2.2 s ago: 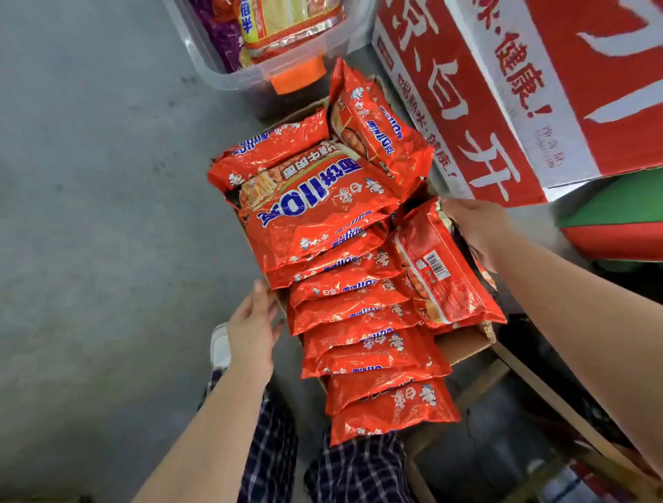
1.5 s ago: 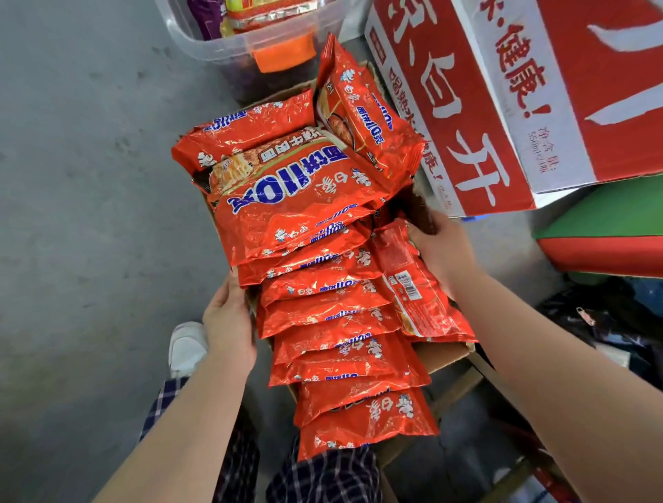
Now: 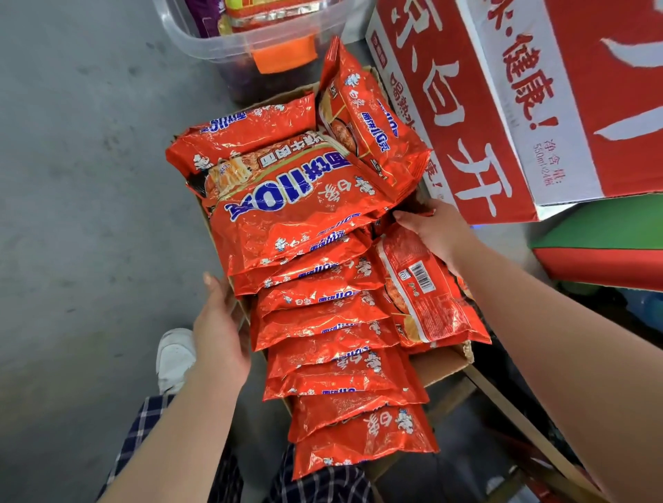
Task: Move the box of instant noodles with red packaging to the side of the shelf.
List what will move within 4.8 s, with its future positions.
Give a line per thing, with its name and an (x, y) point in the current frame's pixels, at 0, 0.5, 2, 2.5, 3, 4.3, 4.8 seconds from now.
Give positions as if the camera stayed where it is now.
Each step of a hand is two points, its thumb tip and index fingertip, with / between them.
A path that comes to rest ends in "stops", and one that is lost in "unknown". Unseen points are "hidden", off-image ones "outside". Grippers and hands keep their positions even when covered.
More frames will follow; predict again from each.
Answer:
cardboard box of red noodle packets: (329, 264) (337, 259) (322, 273) (307, 314) hidden hidden hidden
left hand: (212, 271)/(243, 267) (244, 275)/(250, 269) (230, 300)/(243, 327) (188, 313)/(189, 359) unknown
right hand: (392, 213)/(400, 206) (408, 205)/(415, 222) (393, 228)/(412, 236) (402, 262)/(411, 287) unknown

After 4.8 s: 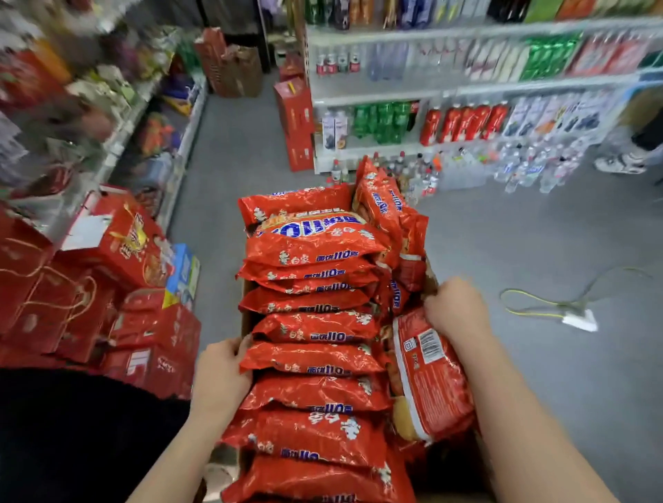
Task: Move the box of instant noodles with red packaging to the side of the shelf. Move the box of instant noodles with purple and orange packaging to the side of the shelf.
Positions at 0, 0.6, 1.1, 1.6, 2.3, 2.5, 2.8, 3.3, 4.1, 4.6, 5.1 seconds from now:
cardboard box of red noodle packets: (340, 337) (247, 127) (210, 55) (192, 8) outside outside outside (197, 3) (198, 8) outside outside
left hand: (254, 330)/(253, 364) (198, 132)/(198, 150) (174, 57)/(171, 72) (163, 1)/(166, 21) outside outside outside (182, 1)/(181, 3) (179, 5)/(180, 11) outside outside
right hand: (436, 300)/(440, 305) (293, 114)/(297, 115) (245, 50)/(250, 55) (221, 12)/(221, 12) outside outside outside (214, 0)/(216, 4) (211, 3)/(218, 10) outside outside

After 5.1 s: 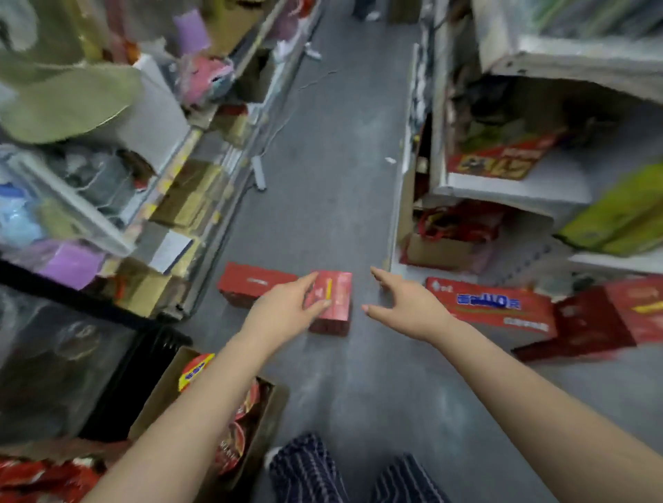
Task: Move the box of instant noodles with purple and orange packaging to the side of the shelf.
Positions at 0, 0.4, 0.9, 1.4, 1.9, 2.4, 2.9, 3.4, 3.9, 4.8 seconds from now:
left hand: (330, 300)/(316, 269) outside outside outside outside outside outside outside outside outside
right hand: (361, 306)/(373, 266) outside outside outside outside outside outside outside outside outside

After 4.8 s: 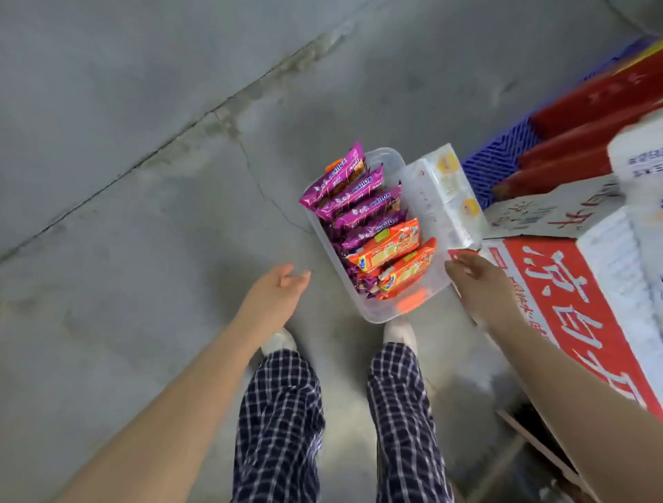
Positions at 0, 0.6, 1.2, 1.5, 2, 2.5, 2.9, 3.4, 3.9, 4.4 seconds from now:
clear plastic bin of purple and orange noodle packets: (378, 236) (378, 236) (337, 260) (329, 267) (322, 280) outside hidden hidden hidden hidden
white pack of tissues: (443, 199) (447, 193) (437, 202) (431, 207) (431, 207) (431, 207) (431, 207) hidden hidden hidden
left hand: (307, 272)/(292, 264) (324, 240)/(335, 249) (280, 256)/(286, 271) (270, 265)/(283, 277) (232, 266)/(247, 284) unknown
right hand: (445, 260)/(451, 250) (421, 214)/(429, 206) (404, 217)/(400, 227) (365, 223)/(370, 233) (371, 213)/(371, 234) unknown

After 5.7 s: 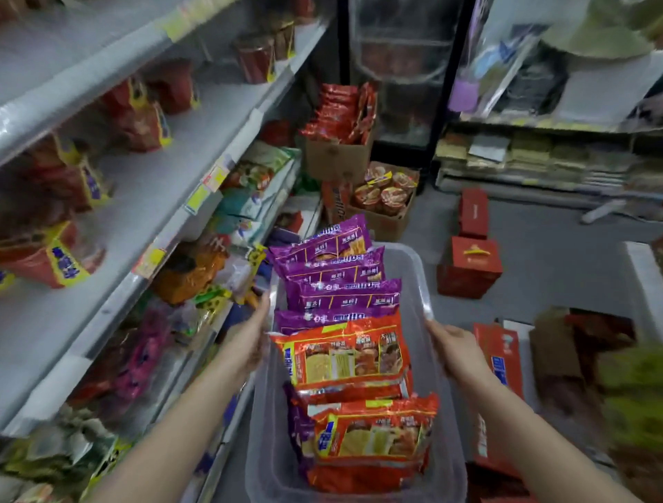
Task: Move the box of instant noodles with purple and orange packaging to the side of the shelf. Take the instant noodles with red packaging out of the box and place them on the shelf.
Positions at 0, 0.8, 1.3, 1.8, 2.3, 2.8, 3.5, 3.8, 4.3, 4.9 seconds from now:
clear plastic bin of purple and orange noodle packets: (352, 368) (357, 199) (349, 226) (340, 246) (333, 227) stops
left hand: (272, 289)/(281, 319) (319, 171)/(317, 202) (317, 207)/(320, 225) (312, 223)/(315, 249) (326, 214)/(320, 222) (337, 128)/(326, 124) (315, 42)/(310, 19) (315, 49)/(313, 31) (320, 86)/(317, 79) (318, 125)/(315, 121)
right hand: (425, 313)/(430, 341) (390, 188)/(394, 201) (376, 218)/(378, 229) (364, 249)/(365, 252) (354, 225)/(361, 221) (341, 141)/(345, 132) (332, 56)/(338, 43) (334, 57)/(341, 46) (344, 89)/(345, 83) (328, 132)/(338, 133)

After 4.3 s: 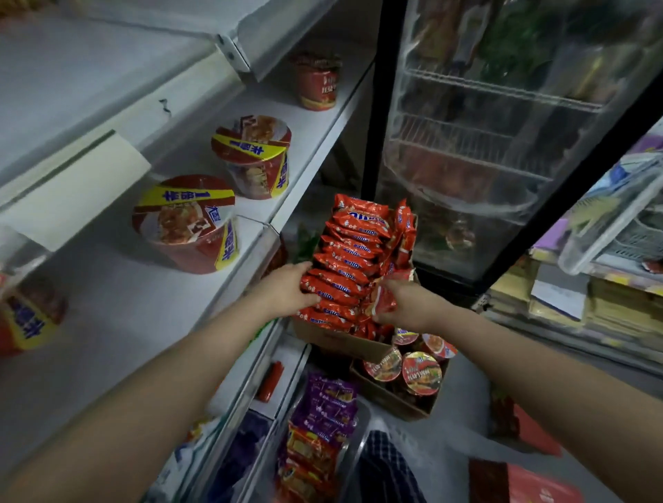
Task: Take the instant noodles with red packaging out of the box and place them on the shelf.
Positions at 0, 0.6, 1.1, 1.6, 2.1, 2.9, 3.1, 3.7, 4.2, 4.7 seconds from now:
pair of red instant noodle packets: (329, 314) (329, 316) (319, 311) (329, 301) (357, 231) (382, 154) (378, 170) outside hidden hidden
left hand: (323, 300)/(319, 269) (316, 314)/(312, 294) (307, 320)/(300, 302) (319, 308)/(267, 283) (350, 228)/(335, 232) (388, 141)/(362, 162) (361, 159)/(356, 173) unknown
right hand: (372, 316)/(374, 281) (331, 332)/(350, 319) (340, 324)/(347, 325) (351, 295)/(354, 298) (390, 205)/(384, 209) (426, 95)/(407, 111) (440, 73)/(414, 113) (32, 373)/(120, 252) unknown

